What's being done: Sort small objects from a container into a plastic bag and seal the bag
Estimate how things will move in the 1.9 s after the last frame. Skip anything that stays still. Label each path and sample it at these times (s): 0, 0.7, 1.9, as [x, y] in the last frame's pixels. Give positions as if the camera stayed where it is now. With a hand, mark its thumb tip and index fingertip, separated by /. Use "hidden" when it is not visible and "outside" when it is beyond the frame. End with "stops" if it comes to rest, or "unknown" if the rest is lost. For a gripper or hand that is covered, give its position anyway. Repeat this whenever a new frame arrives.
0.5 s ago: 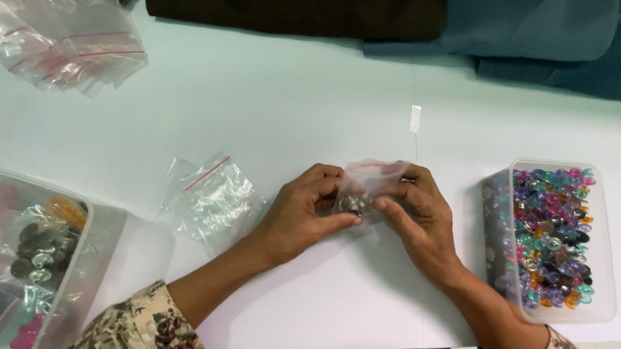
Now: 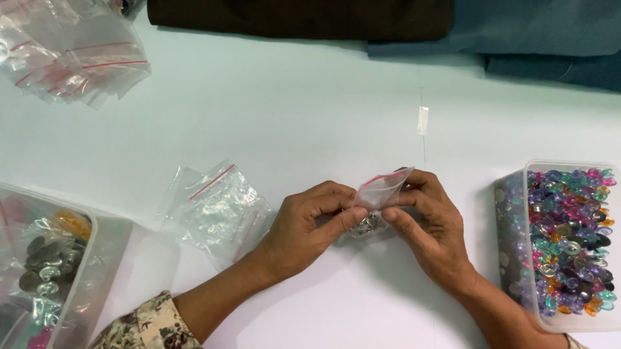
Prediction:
clear zip bag with metallic buttons: [376, 201] [392, 221] [374, 199]
right hand: [386, 210]/[382, 211] [379, 232]/[376, 221] [381, 220]/[375, 212]

